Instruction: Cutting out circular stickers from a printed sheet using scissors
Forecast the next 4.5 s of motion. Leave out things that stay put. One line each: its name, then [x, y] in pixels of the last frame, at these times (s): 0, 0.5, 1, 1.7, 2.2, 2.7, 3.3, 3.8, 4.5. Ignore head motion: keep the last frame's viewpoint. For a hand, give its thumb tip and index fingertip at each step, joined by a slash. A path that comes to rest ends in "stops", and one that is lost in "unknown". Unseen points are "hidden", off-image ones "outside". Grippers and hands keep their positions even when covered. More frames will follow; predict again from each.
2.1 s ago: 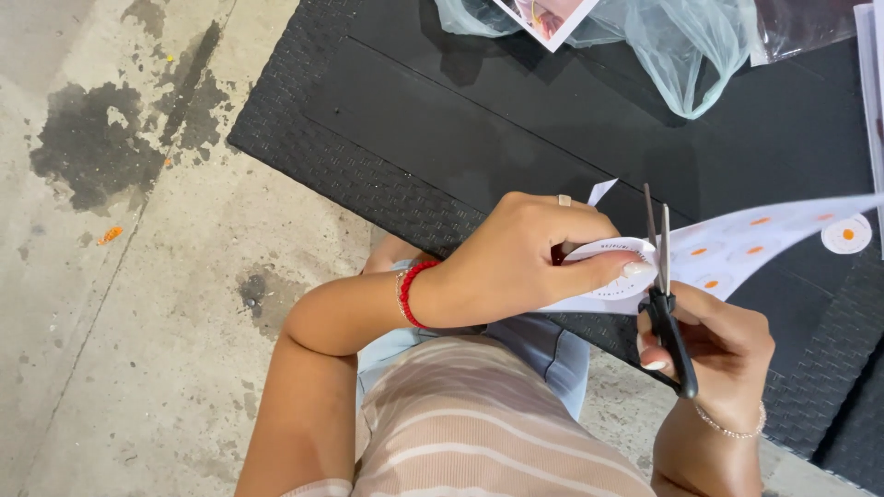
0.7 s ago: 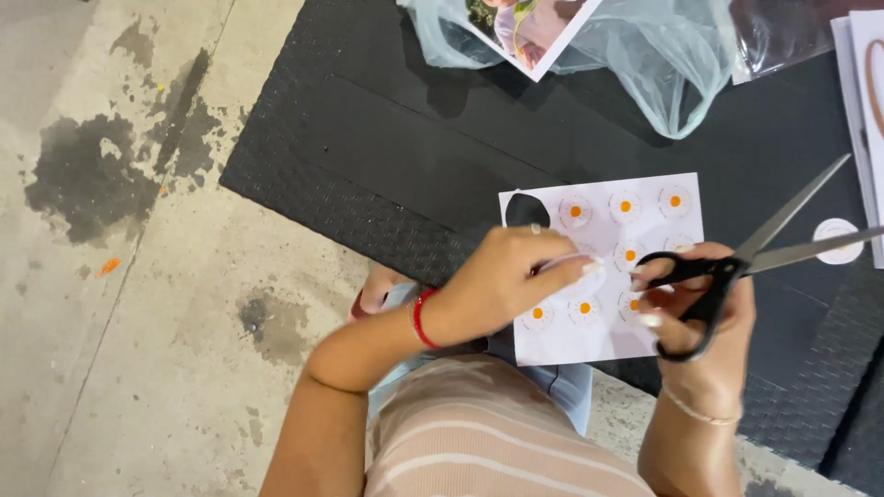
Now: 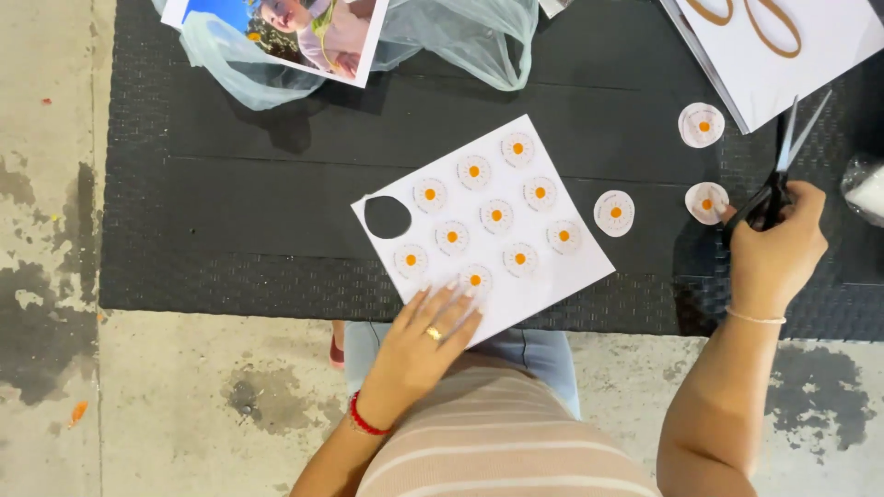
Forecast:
black-handled scissors: [778, 179] [670, 177] [672, 178] [682, 240] [575, 327] [529, 301] [498, 326] [493, 315] [497, 313]
wide sheet of sun stickers: [483, 228] [429, 203] [432, 209] [506, 207] [399, 196] [393, 210] [415, 215] [405, 225] [412, 222]
round sun sticker: [707, 203] [667, 149] [669, 134] [652, 144] [635, 154] stops
round sun sticker: [615, 213] [617, 210] [653, 152] [638, 161] [623, 171] stops
left hand: [453, 334]/[476, 314] [420, 314]/[434, 287] [410, 306]/[429, 293] [405, 375]/[446, 307] [457, 293]/[465, 286] [459, 294]/[477, 311] [443, 293]/[435, 302] [445, 295]/[433, 308] [446, 298]/[437, 301]
right hand: [730, 210]/[786, 191] [645, 205]/[676, 165] [636, 208]/[675, 157] [621, 220]/[674, 176] [562, 373]/[543, 332] [518, 346]/[513, 313] [491, 363]/[477, 340] [481, 352]/[485, 348] [482, 350]/[484, 338]

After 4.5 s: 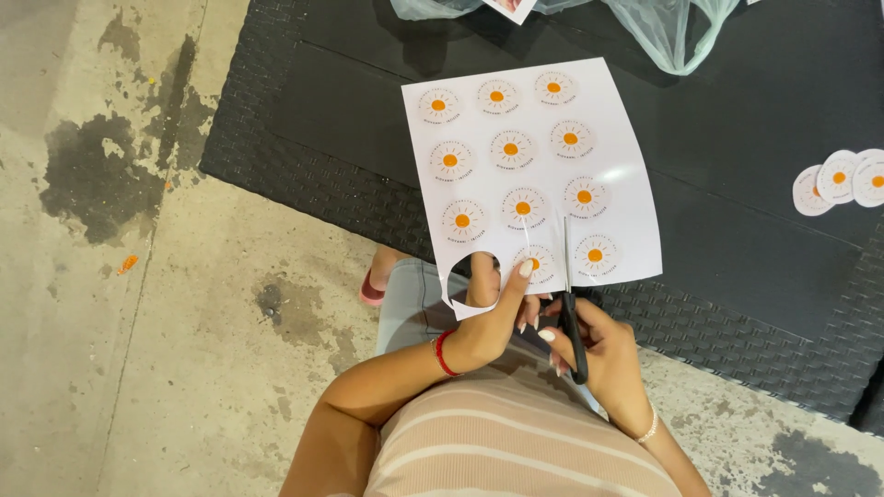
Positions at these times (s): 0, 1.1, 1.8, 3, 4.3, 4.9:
black-handled scissors: [569, 300] [595, 308] [613, 327] [605, 301] [616, 274] [626, 265]
wide sheet of sun stickers: [519, 179] [548, 206] [552, 215] [563, 246] [572, 275] [573, 286]
left hand: [527, 267]/[513, 267] [496, 239]/[449, 190] [524, 252]/[464, 199] [511, 283]/[476, 236] [530, 303]/[497, 252] [534, 314]/[504, 264]
right hand: [542, 330]/[545, 319] [563, 343]/[581, 345] [612, 355]/[580, 353] [576, 333]/[589, 326] [586, 310]/[602, 310] [592, 299]/[610, 300]

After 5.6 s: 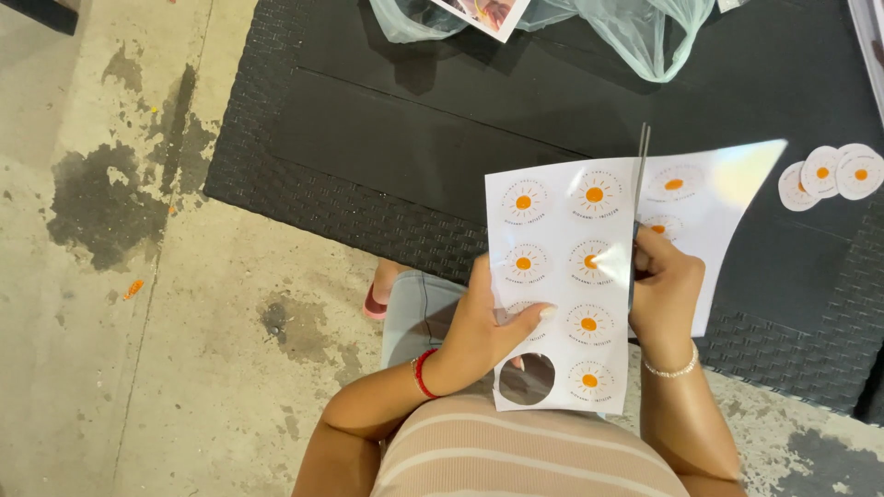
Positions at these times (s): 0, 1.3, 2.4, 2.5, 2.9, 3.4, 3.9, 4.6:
black-handled scissors: [635, 228] [811, 390] [614, 291] [612, 287] [615, 286] [616, 289] stops
wide sheet of sun stickers: [559, 290] [512, 165] stops
narrow strip of sun stickers: [698, 221] [672, 232] [495, 254] [492, 255] [495, 260] [497, 257] [489, 250] [493, 221]
left hand: [545, 306]/[519, 259] [603, 346]/[588, 281] [565, 270]/[571, 310] [561, 270]/[567, 312] [562, 274]/[558, 316] [561, 273]/[556, 314] [556, 266]/[548, 308] [556, 249]/[533, 296]
right hand: [598, 249]/[611, 245] [718, 356]/[770, 361] [576, 324]/[582, 306] [578, 312]/[581, 300] [579, 313]/[590, 297] [575, 313]/[589, 302] [576, 316]/[589, 305] [578, 321]/[590, 311]

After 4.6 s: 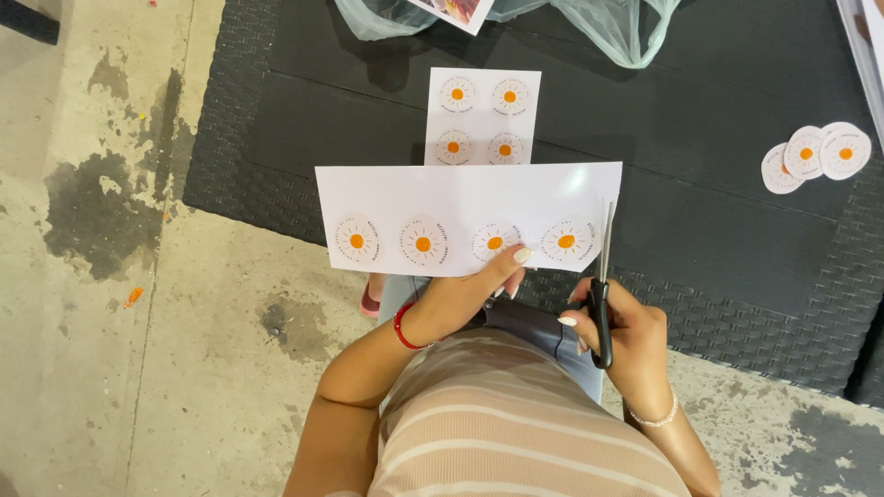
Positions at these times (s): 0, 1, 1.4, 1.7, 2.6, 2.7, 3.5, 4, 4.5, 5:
narrow strip of sun stickers: [467, 220] [473, 191] [474, 200] [478, 199] [500, 151] [508, 148] [538, 158] [553, 152] [675, 117] [628, 134]
left hand: [531, 245]/[512, 294] [550, 247]/[555, 227] [562, 268]/[563, 246] [556, 265]/[559, 247] [546, 252]/[551, 220] [549, 246]/[555, 212] [558, 269]/[565, 237] [558, 268]/[567, 238] [562, 239]/[551, 246] [563, 267]/[549, 288]
right hand: [563, 315]/[575, 304] [554, 324]/[569, 307] [556, 328]/[573, 320] [565, 321]/[576, 307] [564, 330]/[577, 311] [565, 330]/[578, 313] [566, 331]/[583, 323] [569, 329]/[580, 312] [563, 325]/[573, 302] [558, 329]/[577, 324]

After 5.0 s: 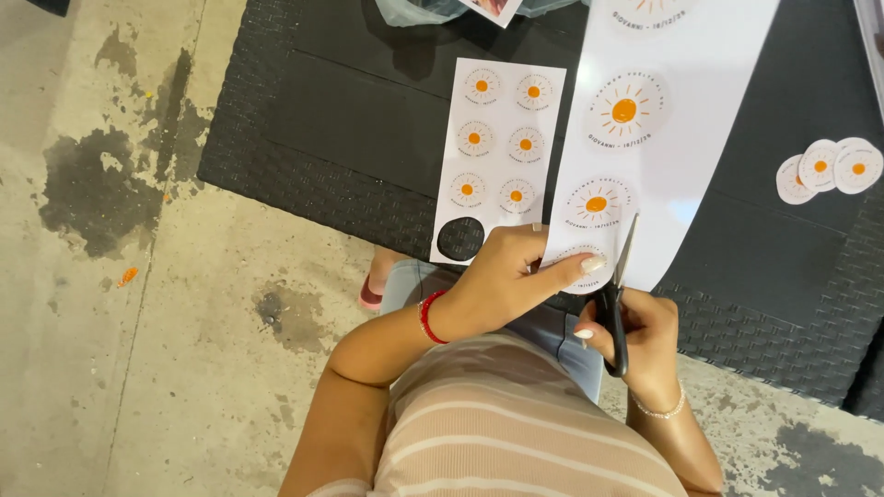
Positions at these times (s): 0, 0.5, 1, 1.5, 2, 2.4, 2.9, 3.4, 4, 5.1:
narrow strip of sun stickers: [660, 131] [650, 130] [650, 128] [671, 137] [673, 142] [679, 142] [726, 165] [746, 178] [750, 201] [730, 269]
left hand: [586, 261]/[568, 282] [581, 261]/[563, 281] [585, 259]/[553, 284] [584, 254]/[544, 267] [587, 271]/[587, 272] [579, 269]/[575, 273] [582, 268]/[565, 274] [573, 258]/[533, 271] [577, 250]/[547, 260] [585, 274]/[583, 257]
right hand: [571, 325]/[588, 322] [572, 324]/[589, 324] [574, 319]/[590, 322] [617, 340]/[571, 321] [575, 329]/[589, 321] [583, 324]/[597, 321] [578, 326]/[591, 317] [579, 332]/[588, 310] [575, 328]/[584, 308] [573, 326]/[585, 323]

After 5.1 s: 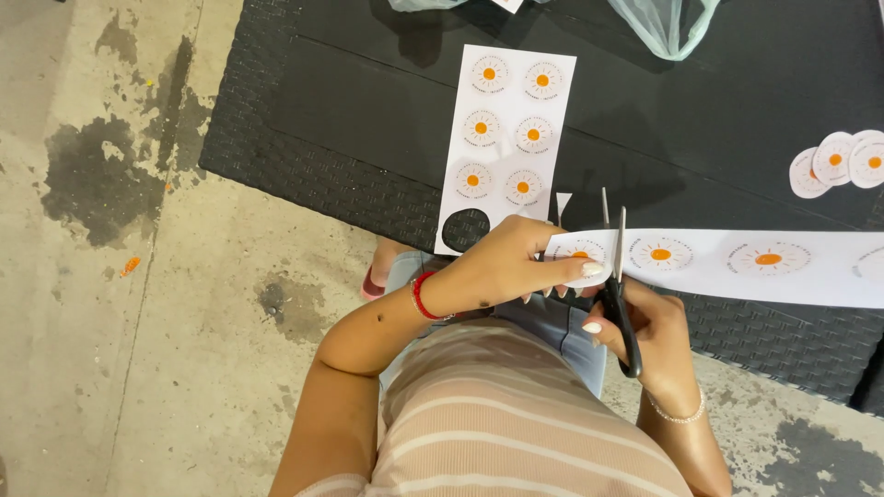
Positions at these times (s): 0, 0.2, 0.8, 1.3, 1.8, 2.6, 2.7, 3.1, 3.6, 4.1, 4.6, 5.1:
narrow strip of sun stickers: [739, 265] [741, 270] [730, 276] [717, 273] [705, 267] [702, 306] stops
round sun sticker: hidden hidden hidden hidden hidden [579, 253] [586, 245] [590, 261] [584, 265] [583, 262] [598, 268] [587, 273]
left hand: [589, 269]/[587, 251] [586, 268]/[584, 251] [580, 263]/[576, 267] [577, 261]/[558, 276] [592, 278]/[569, 293] [573, 266]/[550, 280] [576, 250]/[558, 267] [583, 259]/[576, 273] [578, 260]/[569, 278] [574, 254]/[559, 275] [593, 264]/[594, 270] [583, 266]/[580, 273]

